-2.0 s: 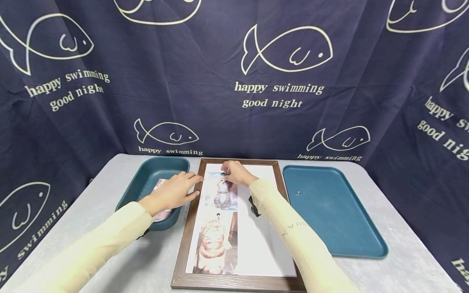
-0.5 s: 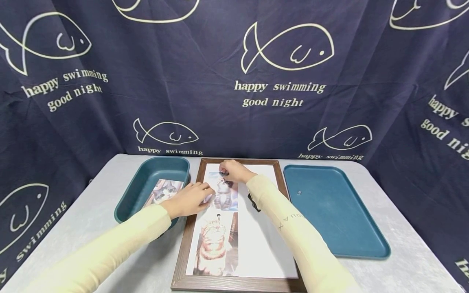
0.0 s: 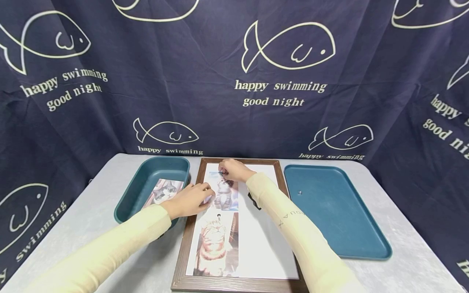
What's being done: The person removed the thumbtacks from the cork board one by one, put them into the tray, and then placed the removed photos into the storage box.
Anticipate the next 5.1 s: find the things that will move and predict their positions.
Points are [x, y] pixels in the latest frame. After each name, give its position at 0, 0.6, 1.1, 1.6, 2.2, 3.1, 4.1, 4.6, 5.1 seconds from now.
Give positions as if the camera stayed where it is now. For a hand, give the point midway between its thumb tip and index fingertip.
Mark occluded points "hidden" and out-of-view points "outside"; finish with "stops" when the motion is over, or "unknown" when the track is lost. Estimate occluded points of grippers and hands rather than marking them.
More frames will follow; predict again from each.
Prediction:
small dark thumbtack: [223, 173] [222, 173] [222, 173] [222, 173] [222, 173] [221, 173] [221, 172] [228, 169] [239, 172]
right hand: [227, 174] [226, 173] [226, 173] [225, 173] [224, 173] [224, 175] [227, 172] [234, 169] [246, 173]

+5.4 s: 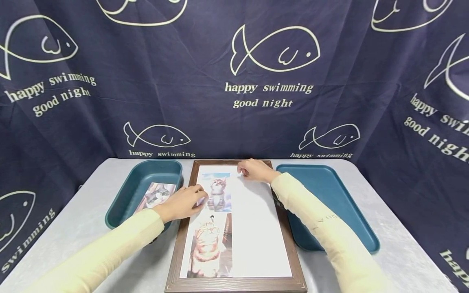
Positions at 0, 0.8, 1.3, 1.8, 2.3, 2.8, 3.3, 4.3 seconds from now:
small dark thumbtack: [240, 173] [263, 172] [278, 175] [285, 176] [287, 178] stops
right hand: [246, 175] [268, 174] [282, 175] [290, 178] [292, 180] [292, 178] [287, 174] [251, 174]

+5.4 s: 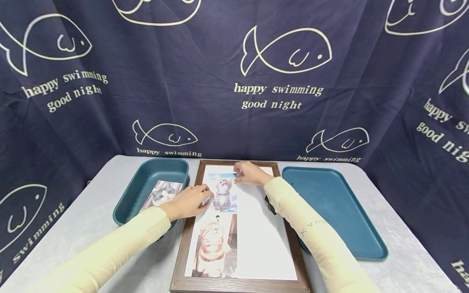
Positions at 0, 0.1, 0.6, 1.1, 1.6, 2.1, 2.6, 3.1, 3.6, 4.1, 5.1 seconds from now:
left hand: [214, 204] [214, 204] [214, 204] [214, 200] [207, 187] [190, 180] [170, 177] [153, 177] [140, 178] [135, 182] [134, 183]

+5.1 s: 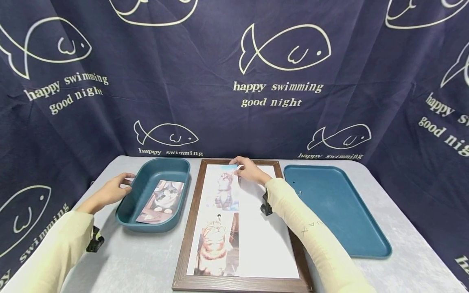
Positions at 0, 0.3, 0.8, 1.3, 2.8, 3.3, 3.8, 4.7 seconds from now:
grey kitten photo with blue sky: [222, 187] [221, 186] [217, 183] [208, 178] [167, 189] [164, 193] [162, 196] [163, 201]
right hand: [237, 169] [237, 168] [233, 164] [224, 160] [187, 168] [182, 170] stops

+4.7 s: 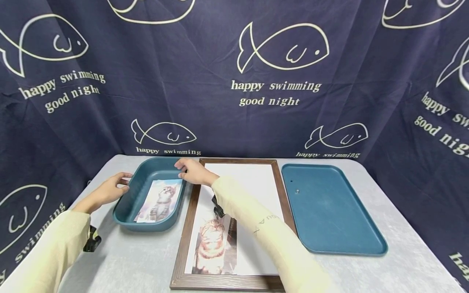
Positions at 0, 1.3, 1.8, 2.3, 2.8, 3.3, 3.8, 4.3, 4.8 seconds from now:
left hand: [134, 183] [142, 173] [158, 176] [172, 182] [183, 190] [193, 200] [199, 210] [200, 217] [204, 224]
right hand: [180, 171] [218, 174] [224, 181] [225, 191] [225, 201] [224, 207] [221, 212] stops

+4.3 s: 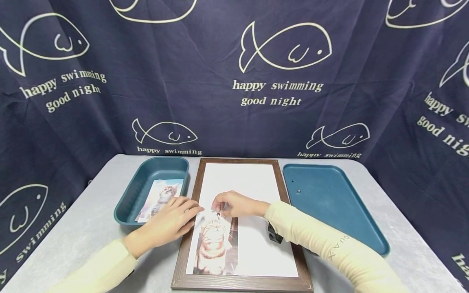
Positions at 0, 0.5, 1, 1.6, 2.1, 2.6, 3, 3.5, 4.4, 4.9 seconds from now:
small dark thumbtack: [218, 214] [218, 214] [218, 214] [217, 213] [217, 213] [217, 213] [217, 212] [217, 212] [218, 210] [224, 207]
left hand: [202, 217] [206, 225] [208, 231] stops

